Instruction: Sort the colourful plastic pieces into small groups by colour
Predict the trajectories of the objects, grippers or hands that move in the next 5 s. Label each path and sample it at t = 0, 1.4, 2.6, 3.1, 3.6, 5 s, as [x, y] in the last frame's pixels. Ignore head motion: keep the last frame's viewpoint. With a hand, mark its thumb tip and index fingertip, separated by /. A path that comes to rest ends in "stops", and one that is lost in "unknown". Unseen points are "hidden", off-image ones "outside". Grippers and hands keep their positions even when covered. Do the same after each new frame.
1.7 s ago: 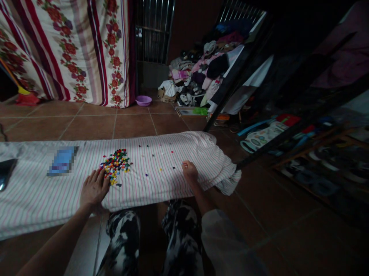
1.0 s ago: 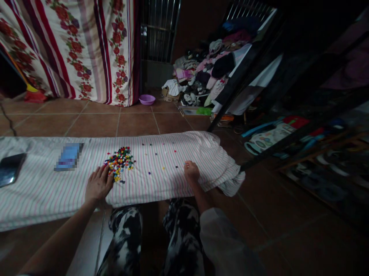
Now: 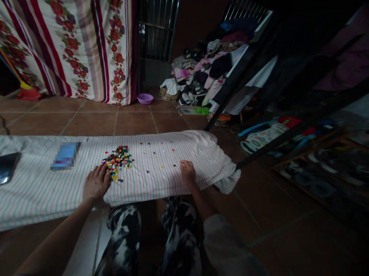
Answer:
right hand: [182, 165]/[179, 162] [175, 166]/[173, 166] [164, 170]/[159, 168] [147, 173]/[144, 171] [150, 173]/[145, 170] [169, 153]/[166, 151]

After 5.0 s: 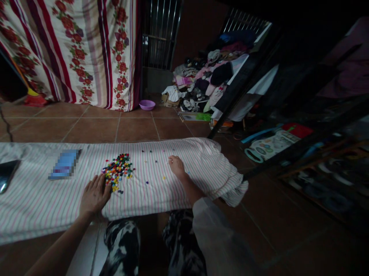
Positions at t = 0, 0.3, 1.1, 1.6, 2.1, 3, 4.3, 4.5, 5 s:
left hand: [107, 190]/[109, 184] [106, 190]/[109, 183] [107, 189]/[109, 182] [109, 188]/[109, 180] [110, 186]/[108, 178] [107, 187]/[109, 181] [93, 194]/[99, 189] [91, 203]/[95, 194] [106, 202]/[107, 197]
right hand: [171, 161]/[169, 159] [176, 159]/[174, 158] [166, 159]/[163, 157] [157, 165]/[156, 164] [146, 162]/[144, 163] [174, 200]/[170, 196] outside outside [129, 223]/[125, 221]

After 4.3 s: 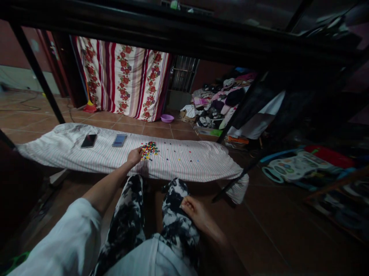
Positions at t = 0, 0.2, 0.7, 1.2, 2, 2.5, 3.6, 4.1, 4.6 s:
left hand: [142, 152]/[143, 152] [139, 157]/[140, 155] [145, 162]/[144, 161] [149, 161]/[150, 159] [150, 158]/[151, 159] [152, 154]/[153, 155] [153, 147]/[153, 147] [151, 144]/[150, 146] unknown
right hand: [180, 205]/[184, 210] [173, 193]/[173, 194] [159, 171]/[156, 171] [154, 162]/[152, 160] [153, 159]/[152, 159] [154, 156]/[152, 156] [155, 153]/[152, 152] [154, 152]/[151, 149] [169, 148]/[167, 147]

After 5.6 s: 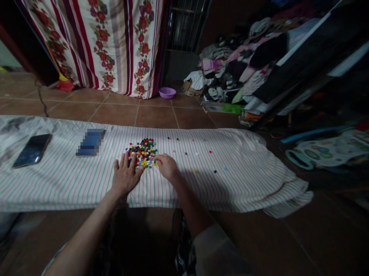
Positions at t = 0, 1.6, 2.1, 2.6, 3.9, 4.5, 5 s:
grey plastic piece: hidden [153, 157] [175, 153] [207, 144] [208, 140] stops
left hand: [142, 168]/[134, 154] [144, 167]/[139, 156] [153, 168]/[144, 155] [152, 166]/[145, 155] [152, 166]/[146, 155] [150, 167]/[146, 155] [145, 170]/[146, 160]
right hand: [159, 161]/[153, 160] [155, 160]/[152, 158] [176, 156]/[174, 154] [209, 148]/[205, 145] [210, 143]/[206, 138] [167, 155]/[163, 152] [160, 157]/[154, 156]

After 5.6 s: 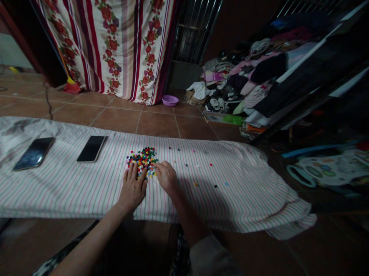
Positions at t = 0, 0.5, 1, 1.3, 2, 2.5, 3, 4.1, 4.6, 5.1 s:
grey plastic piece: hidden [157, 167] [160, 166] [160, 165] [199, 159] [212, 158] hidden [207, 153] stops
left hand: [144, 180]/[146, 169] [148, 177]/[146, 167] [150, 175]/[147, 166] [150, 176]/[148, 167] [152, 180]/[149, 168] [152, 181]/[150, 169] [152, 181]/[150, 168] [140, 180]/[137, 168] [126, 180]/[123, 169] [123, 177]/[116, 171]
right hand: [157, 170]/[152, 166] [159, 169]/[156, 170] [162, 170]/[157, 166] [161, 168]/[157, 165] [199, 162]/[196, 158] [215, 161]/[211, 159] unknown

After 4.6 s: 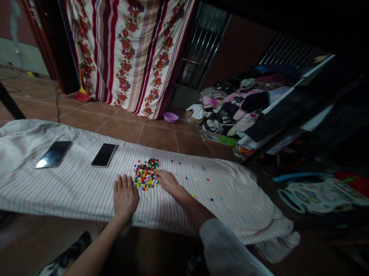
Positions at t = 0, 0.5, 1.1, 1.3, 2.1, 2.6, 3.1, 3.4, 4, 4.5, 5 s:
grey plastic piece: hidden hidden [159, 172] [159, 173] [188, 169] [208, 170] stops
left hand: [134, 187]/[131, 176] [132, 184]/[125, 177] [131, 184]/[124, 180] [131, 184]/[124, 179] [132, 184]/[126, 182] [132, 185]/[127, 182] [132, 185]/[126, 181] [132, 185]/[125, 181] [131, 185]/[124, 178] stops
right hand: [158, 178]/[154, 177] [158, 176]/[156, 177] [159, 176]/[156, 177] [158, 177]/[156, 176] [187, 168]/[185, 167] [207, 173]/[205, 170] [205, 173]/[203, 169] [205, 172]/[204, 168] [176, 166]/[172, 164] [161, 166]/[158, 164] [162, 167]/[159, 166]

